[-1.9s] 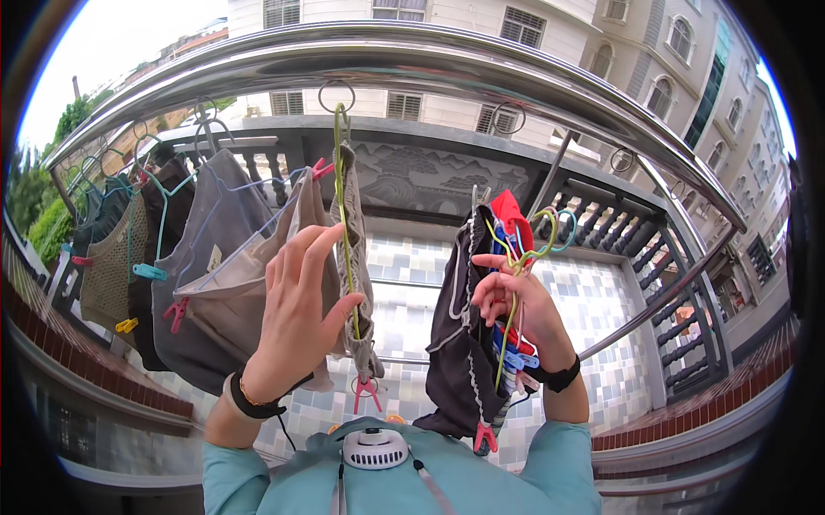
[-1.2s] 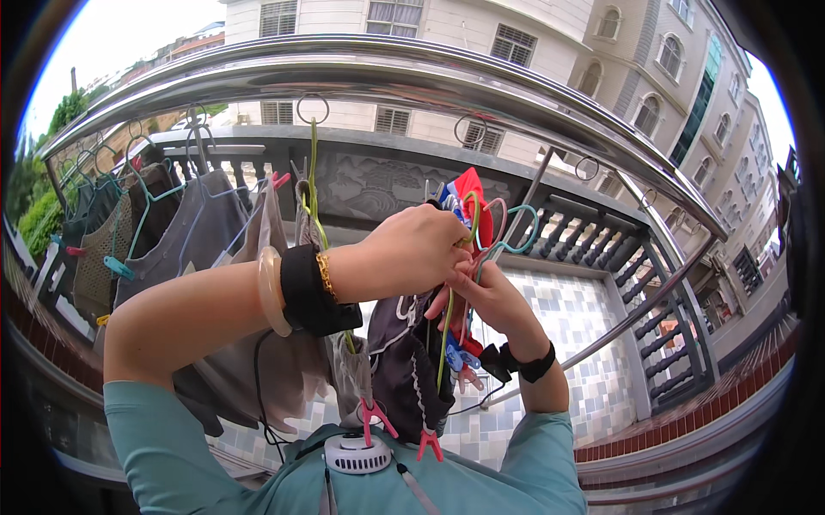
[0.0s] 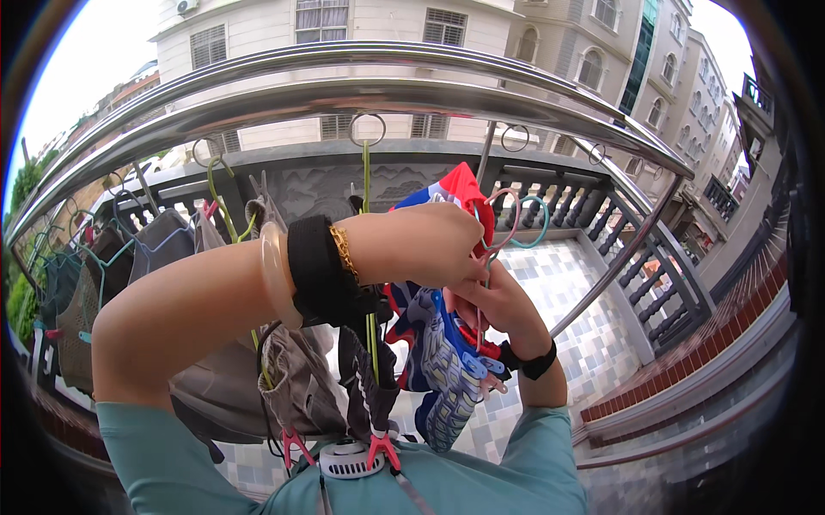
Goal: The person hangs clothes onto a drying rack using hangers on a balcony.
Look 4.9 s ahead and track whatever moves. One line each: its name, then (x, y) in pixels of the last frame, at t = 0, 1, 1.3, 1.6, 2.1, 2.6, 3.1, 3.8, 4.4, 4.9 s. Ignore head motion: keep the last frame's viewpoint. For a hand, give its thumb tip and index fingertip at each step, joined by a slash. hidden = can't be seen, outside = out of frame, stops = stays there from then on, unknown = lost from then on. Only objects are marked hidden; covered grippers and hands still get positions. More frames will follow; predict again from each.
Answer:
blue and grey patterned shirt on pink hanger: (441, 354) (433, 253) (434, 290) (449, 306) (462, 298) (462, 298) (462, 298) (462, 298) hidden hidden
red and blue shorts on teal hanger: (462, 206) (534, 227) (522, 222) (516, 217) (535, 268) (535, 268) (535, 268) (535, 268) hidden hidden
left hand: (472, 278)/(456, 261) (467, 200)/(454, 194) (472, 221)/(458, 216) (476, 229)/(459, 224) (486, 297)/(483, 248) outside outside outside unknown
right hand: (448, 276)/(451, 304) (550, 180)/(537, 225) (542, 198)/(529, 243) (548, 187)/(535, 232) (619, 287)/(602, 270) (495, 500)/(494, 492) outside unknown

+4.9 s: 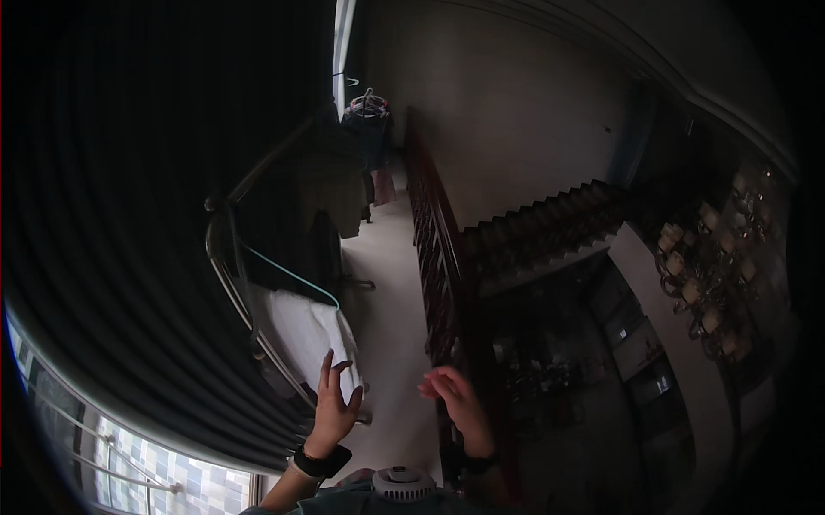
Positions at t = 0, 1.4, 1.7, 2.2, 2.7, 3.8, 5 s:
left hand: (360, 391)/(350, 367) (384, 166)/(379, 168) (377, 140)/(374, 138) (369, 115)/(360, 117) (370, 113)/(364, 113) (378, 104)/(376, 100) (385, 189)/(380, 186)
right hand: (432, 378)/(425, 375) (391, 126)/(389, 125) (393, 112)/(391, 111) (380, 104)/(380, 103) (370, 110)/(364, 113) (378, 109)/(376, 108) (370, 110)/(373, 104)

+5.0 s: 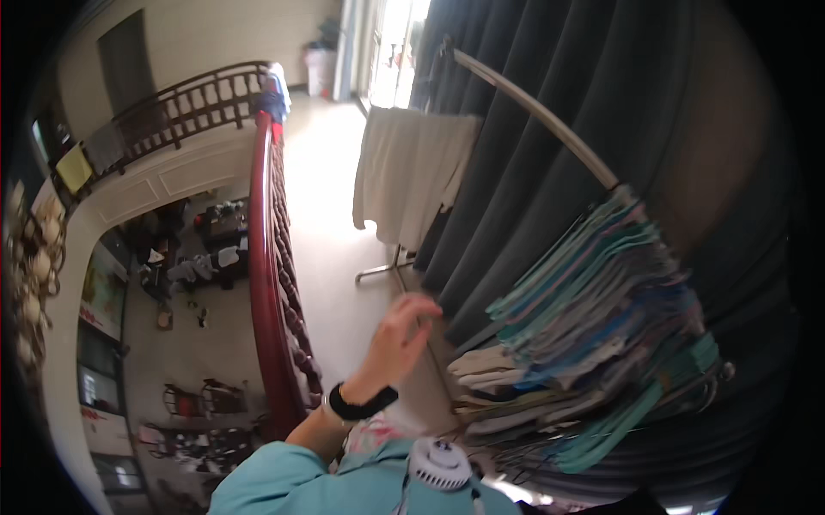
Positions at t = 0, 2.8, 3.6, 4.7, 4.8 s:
bunch of clothes on hangers: hidden (363, 36) (354, 59) (424, 93) (432, 91)
left hand: (425, 323)/(435, 311) (383, 56)/(390, 55) (429, 56)/(436, 52) (471, 76)/(481, 70) (474, 76)/(484, 72)
right hand: outside (353, 18)/(356, 23) (346, 47)/(344, 49) (431, 78)/(432, 80) (435, 79)/(440, 79)

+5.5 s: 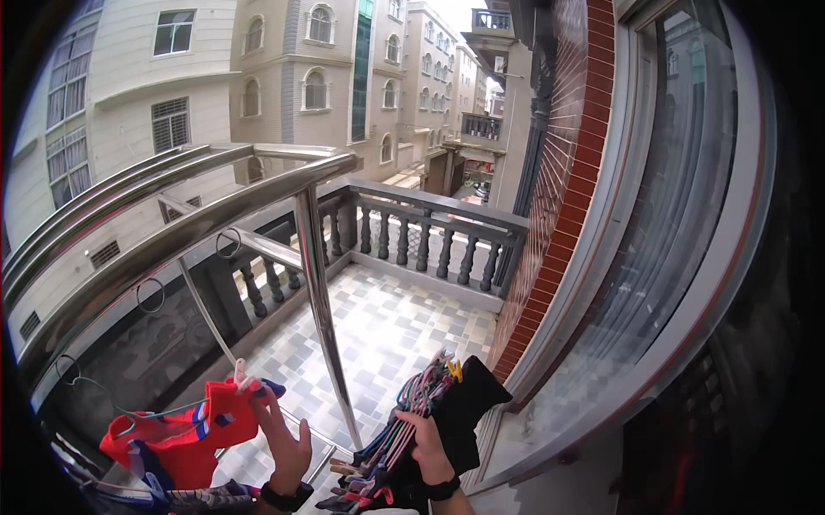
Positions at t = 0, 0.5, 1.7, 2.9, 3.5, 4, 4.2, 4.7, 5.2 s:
bunch of clothes on hangers: (419, 431) (407, 309) (249, 248) (146, 322) (76, 365) hidden hidden hidden hidden
left hand: (305, 426)/(268, 389) (360, 355)/(351, 327) (186, 289)/(177, 286) (170, 320)/(156, 322) (68, 376)/(61, 372) unknown
right hand: (397, 413)/(399, 408) (381, 301)/(381, 299) (250, 247)/(248, 248) (146, 319)/(145, 325) (80, 355)/(83, 365) unknown

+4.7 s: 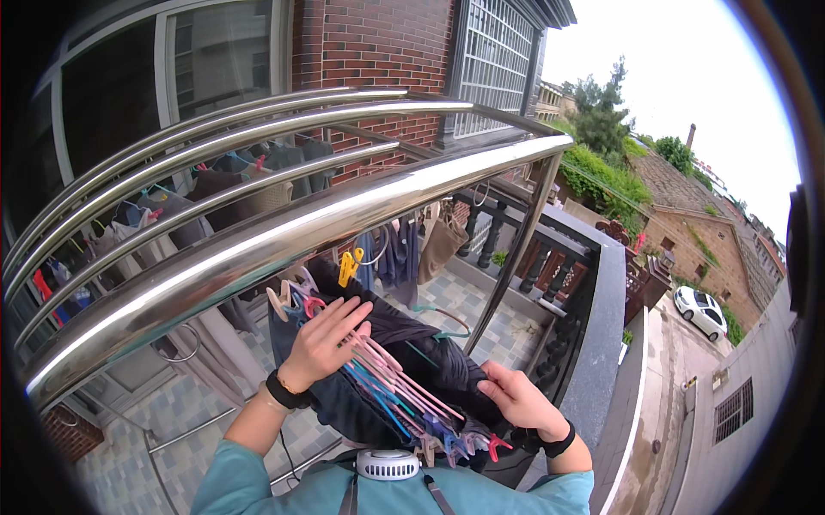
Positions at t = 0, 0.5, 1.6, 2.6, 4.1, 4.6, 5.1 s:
bunch of clothes on hangers: (367, 380) (392, 388) (366, 372) (368, 374) (302, 461) (287, 456) (272, 471)
black garment on teal hanger: (419, 345) (426, 303) (523, 279) stops
white red-spotted top on pink hanger: hidden hidden hidden hidden (387, 365) (397, 384) (397, 384)
left hand: (360, 330)/(364, 322) (380, 343)/(390, 336) (360, 326)/(362, 317) (345, 317)/(361, 302) (288, 370)/(301, 361) (280, 369)/(295, 356) (259, 390)/(281, 372)
right hand: (480, 384)/(482, 380) (498, 329)/(498, 329) (450, 371)/(447, 370) (509, 365)/(507, 328) (454, 368)/(446, 362) (375, 461)/(370, 458) (401, 419)/(391, 422)

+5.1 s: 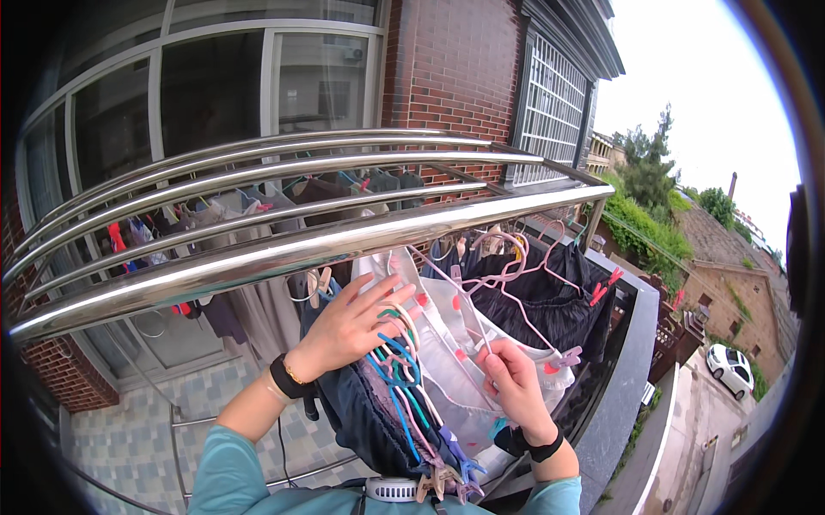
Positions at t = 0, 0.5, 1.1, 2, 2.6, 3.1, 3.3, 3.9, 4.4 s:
bunch of clothes on hangers: (380, 399) (355, 404) (299, 419) (254, 458) (227, 441) (225, 448) (212, 448) (187, 459) (171, 469)
white red-spotted shorts on pink hanger: (445, 348) (419, 355) (360, 391) stops
purple T-shirt on pale hanger: hidden hidden hidden (365, 445) (353, 404) (355, 428) stops
dark striped garment on teal hanger: hidden hidden hidden hidden hidden (284, 451) (299, 467) (267, 434) (220, 447)
left hand: (388, 331)/(415, 313) (354, 332)/(374, 316) (314, 355)/(322, 345) (271, 389)/(273, 374) (249, 390)/(240, 361) (241, 391)/(238, 369) (220, 388)/(222, 360) (180, 397)/(173, 388) (171, 420)/(153, 402)
right hand: (489, 359)/(479, 363) (455, 360)/(449, 358) (380, 455)/(375, 445) (440, 464)/(436, 465) (420, 402)/(421, 391) (314, 451)/(317, 449) (338, 459)/(340, 459) (312, 417)/(318, 418) (231, 501)/(233, 493)

